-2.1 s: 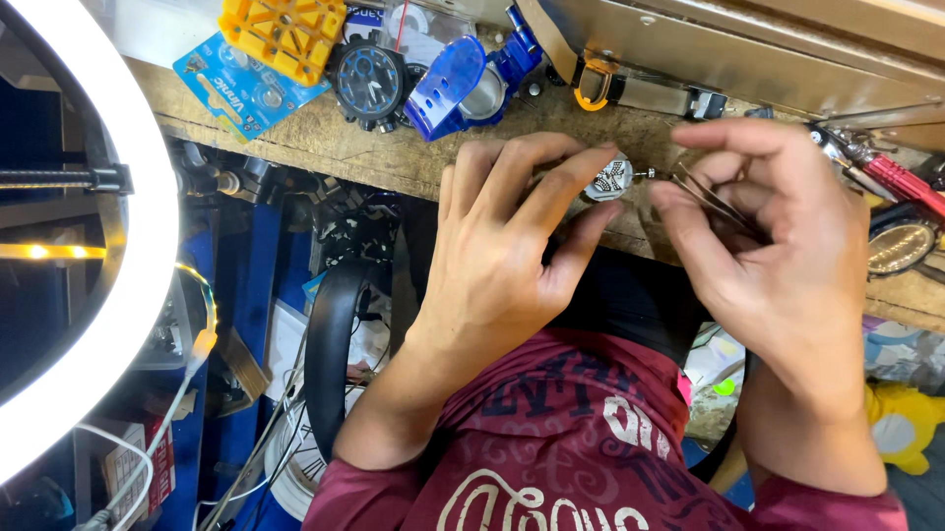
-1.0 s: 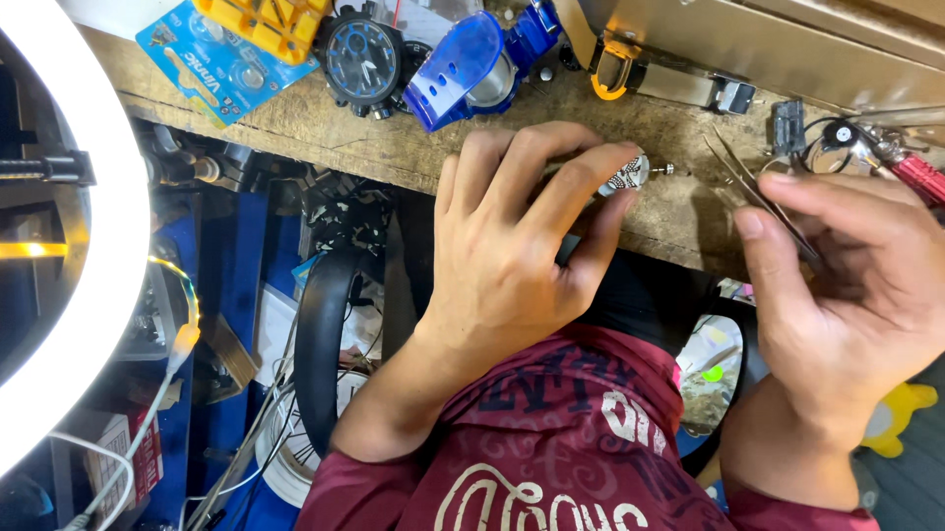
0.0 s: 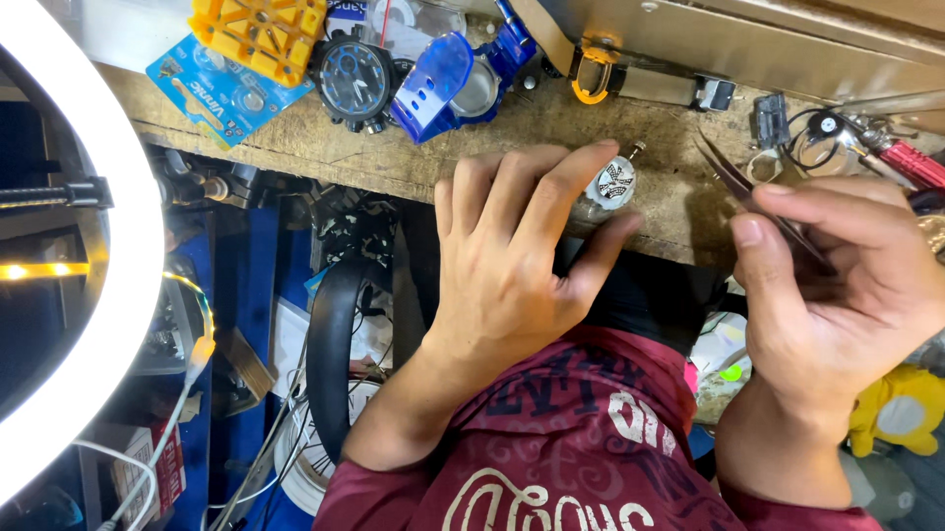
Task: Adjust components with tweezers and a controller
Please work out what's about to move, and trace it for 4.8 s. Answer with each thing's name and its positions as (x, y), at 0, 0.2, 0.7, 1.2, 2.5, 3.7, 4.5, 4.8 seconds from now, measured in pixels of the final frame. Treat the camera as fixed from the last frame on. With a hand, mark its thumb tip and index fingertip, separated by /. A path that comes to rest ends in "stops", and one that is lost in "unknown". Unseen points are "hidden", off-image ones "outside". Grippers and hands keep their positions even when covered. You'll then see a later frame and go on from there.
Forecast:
metal tweezers: (765, 209) (767, 208) (805, 201) (762, 266) (743, 270) (800, 246) (719, 199) (646, 179)
left hand: (636, 206)/(607, 151) (615, 214)/(615, 146) (616, 202)/(619, 156) (620, 201)/(616, 154) (623, 200)/(615, 156) (596, 202)/(621, 144) (605, 208)/(611, 160) (616, 193)/(613, 156)
right hand: (745, 209)/(776, 198) (755, 209)/(800, 205) (845, 235)/(830, 228) (675, 225)/(717, 239) (664, 228)/(678, 243) (745, 224)/(782, 227) (728, 188)/(716, 173) (704, 167)/(660, 173)

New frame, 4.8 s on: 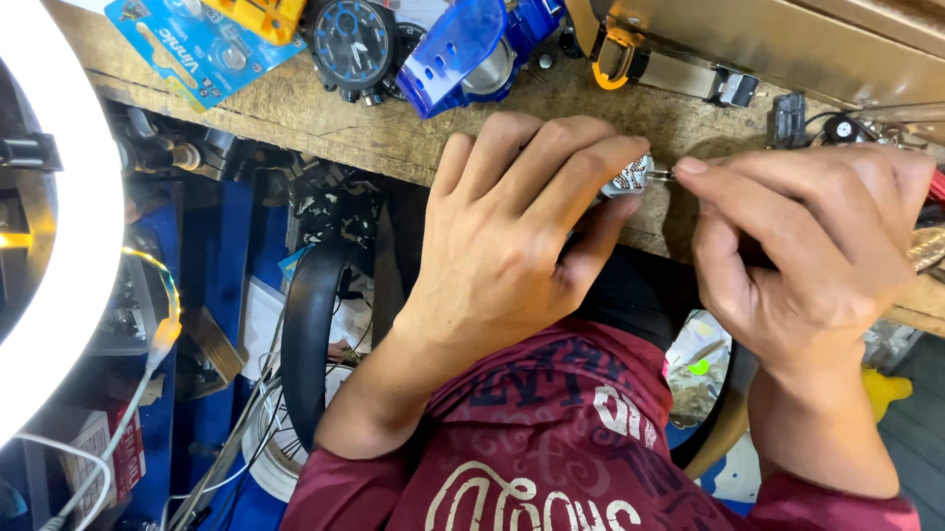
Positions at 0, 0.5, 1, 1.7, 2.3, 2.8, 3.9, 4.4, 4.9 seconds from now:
metal tweezers: (664, 176) hidden hidden (711, 186) (705, 186) (706, 188) (757, 227) (841, 389) (795, 328)
small metal watch movement with stem: (631, 174) (633, 171) (633, 171) (633, 172) (632, 174) (631, 175) (674, 182) (763, 306) (737, 282)
left hand: (639, 188)/(639, 148) (637, 180)/(641, 134) (638, 178)/(645, 133) (636, 180)/(644, 136) (631, 181)/(647, 140) (633, 177)/(649, 146) (670, 240)/(694, 157) (750, 342)/(795, 294) (678, 288)/(726, 253)
right hand: (727, 166)/(680, 169) (704, 165)/(660, 171) (699, 160)/(657, 170) (686, 173)/(651, 175) (675, 174)/(650, 179) (709, 179)/(652, 180) (724, 189)/(730, 191) (793, 313)/(813, 299) (753, 292)/(773, 279)

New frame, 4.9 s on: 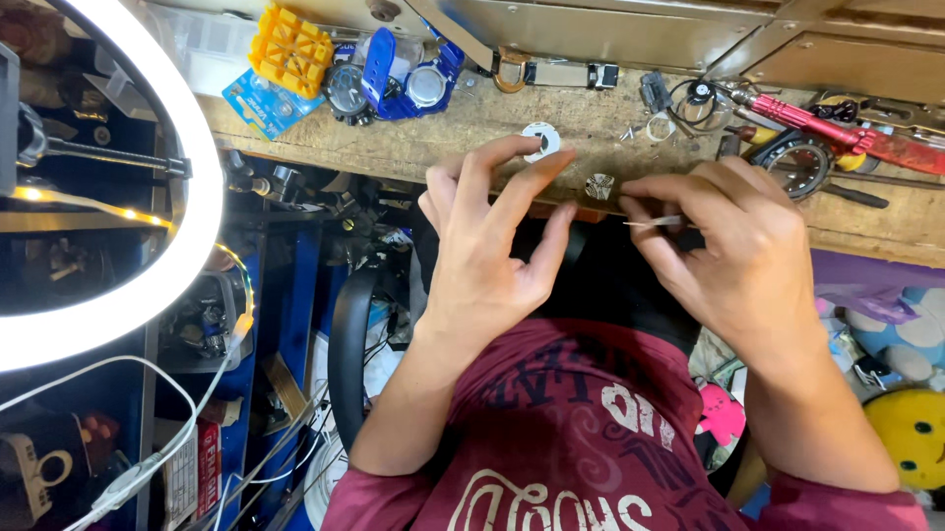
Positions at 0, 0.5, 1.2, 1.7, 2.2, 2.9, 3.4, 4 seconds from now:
metal tweezers: (664, 221) (661, 235) (652, 246) (665, 194) (659, 227) (640, 214) (634, 208) (633, 207)
left hand: (567, 204)/(574, 160) (597, 208)/(608, 168) (599, 201)/(597, 170) (603, 193)/(598, 173) (607, 196)/(597, 173) (595, 193)/(591, 171) stops
right hand: (627, 201)/(635, 186) (624, 214)/(632, 202) (610, 222)/(627, 214) (679, 216)/(668, 172) (644, 209)/(649, 206) (641, 209)/(647, 212) (644, 206)/(645, 205) (638, 207)/(641, 206)

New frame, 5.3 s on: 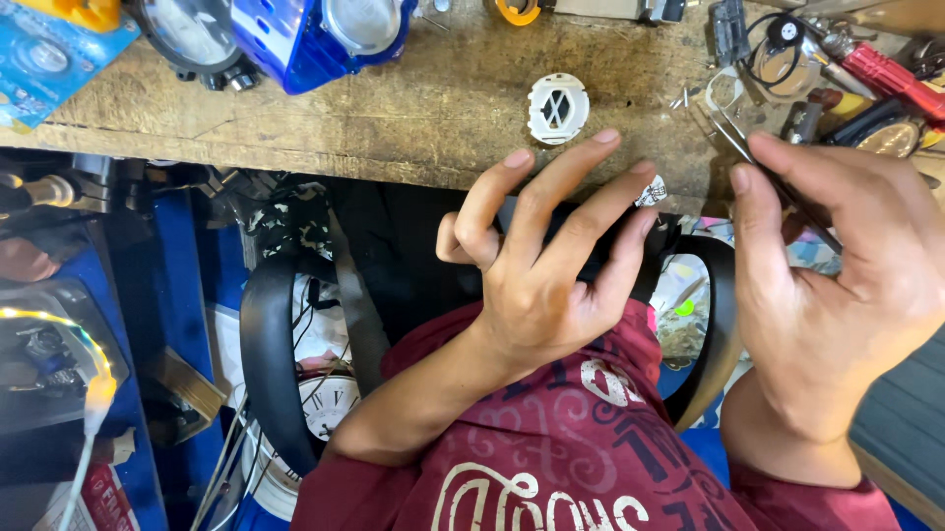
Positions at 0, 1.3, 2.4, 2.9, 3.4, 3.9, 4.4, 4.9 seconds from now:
metal tweezers: (775, 181) (705, 161) (760, 162) (796, 222) (807, 223) (839, 251) (842, 254) (840, 225)
left hand: (642, 198)/(645, 172) (642, 199)/(641, 171) (663, 197)/(650, 165) (686, 201)/(681, 143) (722, 177)/(756, 151) (763, 216)/(806, 209) (761, 234)/(807, 220) (744, 274)/(739, 211)
right hand: (749, 151)/(764, 140) (671, 124)/(679, 109) (733, 127)/(743, 119) (766, 188)/(780, 186) (783, 182)/(792, 183) (800, 238)/(817, 211) (801, 242)/(814, 226) (796, 204)/(810, 197)

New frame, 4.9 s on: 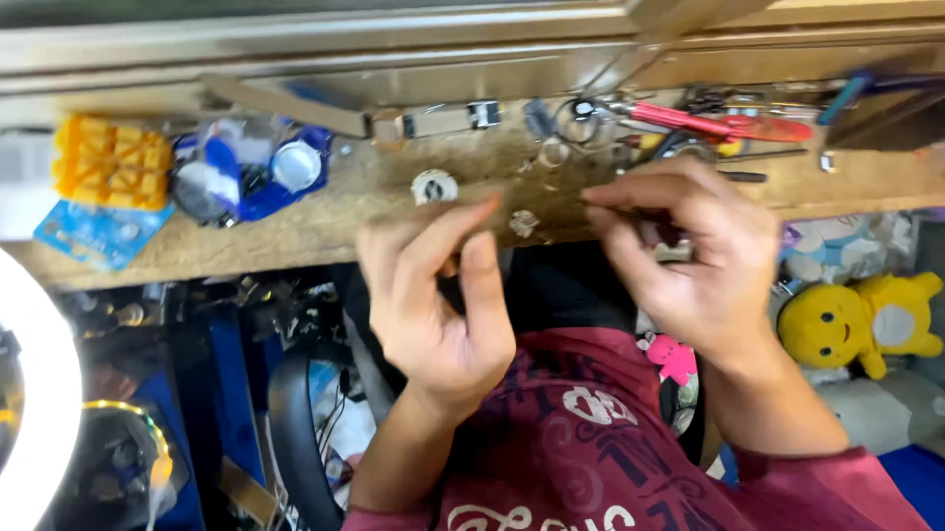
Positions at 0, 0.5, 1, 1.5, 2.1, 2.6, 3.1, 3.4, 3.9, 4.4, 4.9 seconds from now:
metal tweezers: (628, 211) (569, 185) (566, 180) (584, 181) (574, 183) (570, 196) (567, 202) (578, 212) (587, 213) stops
small metal watch movement with stem: (523, 223) (523, 223) (523, 223) (523, 223) (523, 223) (523, 223) (524, 209) (531, 207) stops
left hand: (481, 240)/(491, 209) outside outside (867, 257)/outside (650, 271)/(624, 214) (538, 219)/(502, 182) (510, 217)/(509, 195) (522, 214)/(506, 190) (505, 207)/(502, 186) (502, 210)/(506, 186) (507, 207)/(509, 186)
right hand: (597, 204)/(597, 197) (586, 192)/(584, 177) (584, 189)/(584, 178) (605, 190)/(595, 176) (597, 197)/(590, 179) (579, 200)/(575, 203) (580, 200)/(577, 210) (597, 210)/(586, 218) (613, 216)/(594, 212) (605, 220)/(597, 216) (589, 215)/(579, 220)

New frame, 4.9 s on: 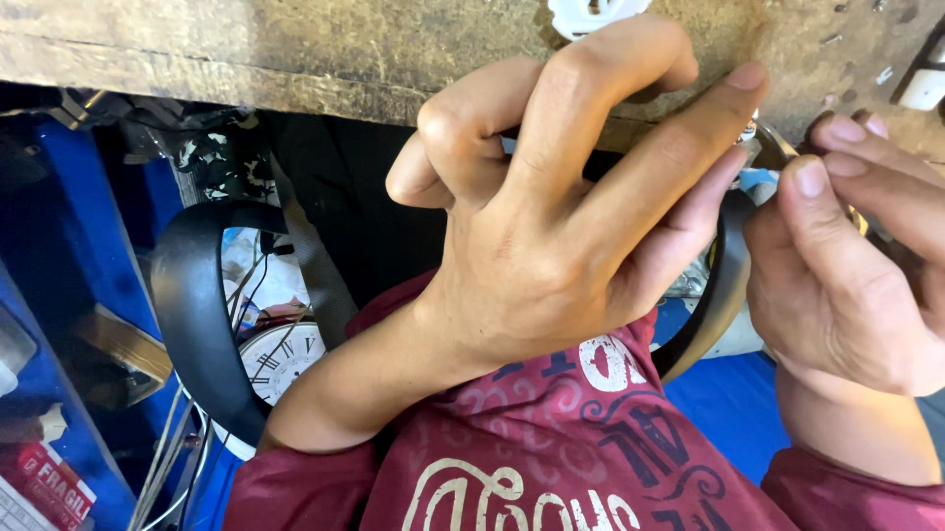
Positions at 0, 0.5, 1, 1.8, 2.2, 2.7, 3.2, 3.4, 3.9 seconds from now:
left hand: (725, 132)/(754, 77) (724, 144)/(745, 84) (724, 144)/(738, 97) (729, 149)/(743, 102) (723, 147)/(758, 102) (687, 162)/(765, 153) (692, 178)/(755, 156) (681, 170)/(760, 153) (733, 152)/(758, 86)
right hand: (799, 160)/(797, 174) (793, 160)/(792, 175) (792, 162)/(786, 176) (785, 163)/(787, 179) stops

